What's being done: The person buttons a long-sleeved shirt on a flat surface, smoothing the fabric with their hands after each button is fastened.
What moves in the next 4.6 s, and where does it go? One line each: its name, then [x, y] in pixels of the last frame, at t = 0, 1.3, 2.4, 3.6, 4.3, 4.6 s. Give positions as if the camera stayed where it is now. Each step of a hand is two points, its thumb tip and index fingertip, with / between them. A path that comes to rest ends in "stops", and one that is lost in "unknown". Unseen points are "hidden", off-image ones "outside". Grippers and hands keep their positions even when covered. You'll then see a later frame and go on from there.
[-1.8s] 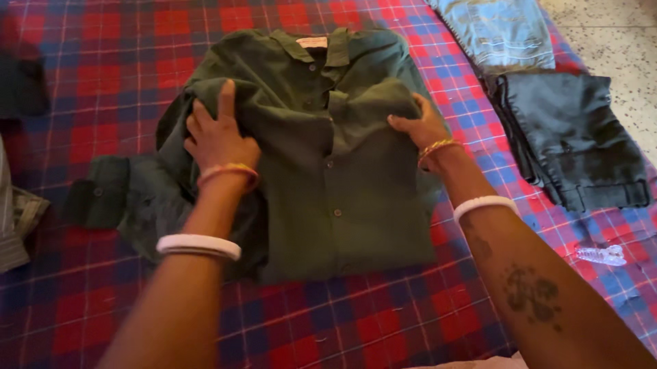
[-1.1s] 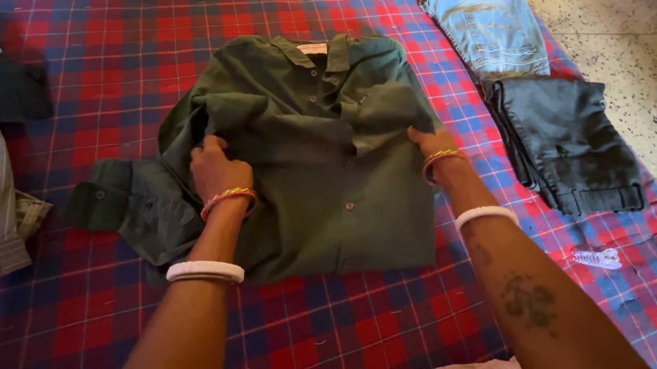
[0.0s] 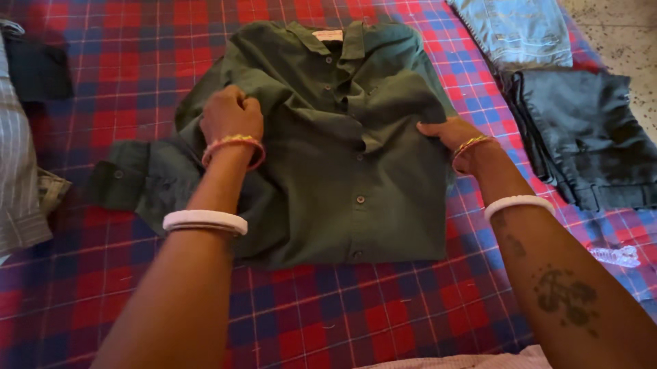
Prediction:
left hand: [250, 103]/[244, 102] [246, 91]/[222, 89] [239, 111]/[237, 108] [321, 148]/[285, 92] [330, 153]/[321, 134] [341, 159]/[340, 143]
right hand: [418, 123]/[412, 128] [427, 104]/[423, 117] [424, 106]/[413, 107] [332, 160]/[349, 150] [344, 151]/[348, 151] [350, 158]/[350, 160]

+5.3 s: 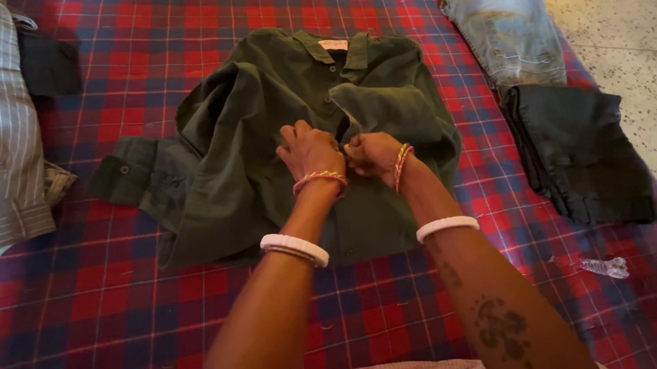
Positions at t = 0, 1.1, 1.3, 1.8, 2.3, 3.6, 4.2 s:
left hand: [334, 156]/[333, 149] [272, 134]/[274, 93] [265, 138]/[264, 84] [284, 147]/[278, 115] [261, 104]/[244, 111] [260, 157]/[255, 101] [255, 158]/[247, 150]
right hand: [345, 146]/[347, 152] [396, 127]/[418, 101] [391, 133]/[428, 89] [409, 131]/[417, 115] [427, 124]/[426, 115] [398, 152]/[426, 131] [407, 140]/[418, 129]

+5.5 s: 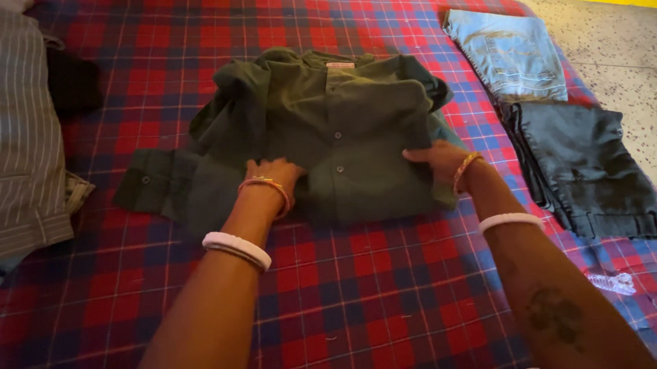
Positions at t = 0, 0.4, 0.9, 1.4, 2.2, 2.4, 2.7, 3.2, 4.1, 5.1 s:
left hand: [278, 205]/[293, 180] [274, 112]/[266, 93] [294, 187]/[276, 134] [283, 174]/[290, 177] [324, 181]/[318, 145] [330, 177]/[326, 159] [348, 175]/[348, 169] [351, 170]/[348, 165] [353, 151]/[350, 147] [327, 155]/[323, 133]
right hand: [404, 152]/[404, 158] [436, 89]/[417, 89] [397, 126]/[396, 109] [416, 159]/[417, 144] [338, 183]/[361, 171] [350, 178]/[364, 169] [356, 172]/[370, 165] [356, 158]/[364, 166] [368, 174]/[369, 178] [339, 166]/[355, 160]

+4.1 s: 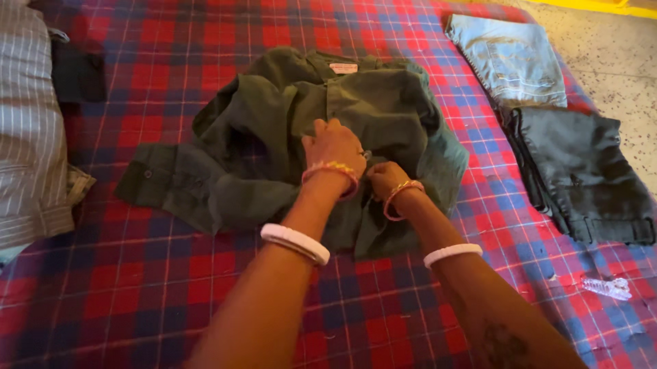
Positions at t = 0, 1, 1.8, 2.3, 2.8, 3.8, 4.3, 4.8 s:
left hand: [355, 153]/[352, 148] [329, 156]/[326, 135] [351, 168]/[348, 156] [346, 165]/[347, 157] [318, 192]/[316, 186] [326, 153]/[329, 137] [331, 145]/[323, 148] [354, 121]/[333, 95]
right hand: [369, 177]/[369, 180] [340, 168]/[356, 162] [357, 159]/[362, 168] [371, 163]/[368, 163] [392, 160]/[398, 170] [352, 143]/[366, 126] [364, 143]/[367, 132] [367, 111]/[371, 88]

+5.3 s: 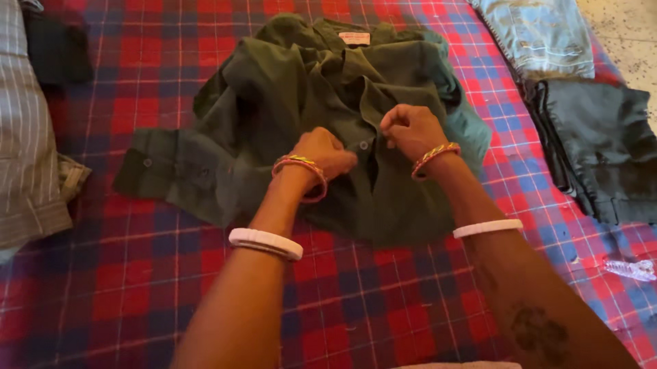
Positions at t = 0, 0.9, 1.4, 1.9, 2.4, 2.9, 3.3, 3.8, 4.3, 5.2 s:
left hand: [346, 159]/[335, 165] [321, 198]/[314, 198] [354, 171]/[353, 148] [347, 172]/[349, 163] [335, 157]/[332, 152] [352, 144]/[338, 141] [353, 146]/[341, 140] [353, 142]/[350, 139] [360, 133]/[344, 123] [298, 155]/[277, 103]
right hand: [390, 131]/[385, 129] [384, 163]/[378, 160] [368, 174]/[373, 156] [375, 166]/[381, 154] [383, 149]/[389, 151] [379, 134]/[386, 135] [368, 144]/[372, 141] [369, 140]/[369, 144] [369, 140]/[368, 142] [391, 160]/[433, 122]

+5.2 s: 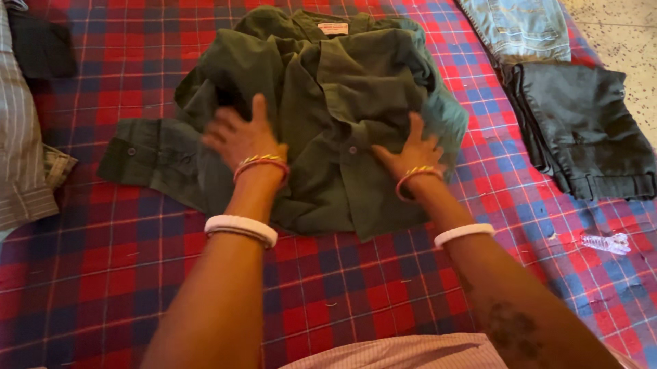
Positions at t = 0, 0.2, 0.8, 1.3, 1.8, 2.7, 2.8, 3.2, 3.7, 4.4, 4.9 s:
dark green long-sleeved shirt: [316, 125] [313, 125] [317, 136] [318, 136] [312, 138] [317, 139] stops
left hand: [282, 144]/[258, 93] [259, 152]/[266, 113] [284, 173]/[273, 158] [315, 154]/[318, 132] [335, 145]/[327, 142] [331, 124]/[314, 118] [334, 127]/[316, 122] [330, 130]/[322, 132] [331, 126]/[328, 129] [340, 117]/[330, 120] [333, 122]/[317, 111]
right hand: [375, 147]/[415, 108] [375, 153]/[396, 117] [393, 145]/[410, 128] [364, 142]/[366, 134] [362, 135]/[364, 134] [369, 124]/[366, 128] [364, 125]/[365, 130] [357, 126]/[363, 127] [348, 123]/[351, 122] [351, 126]/[351, 127] [350, 122]/[347, 129]

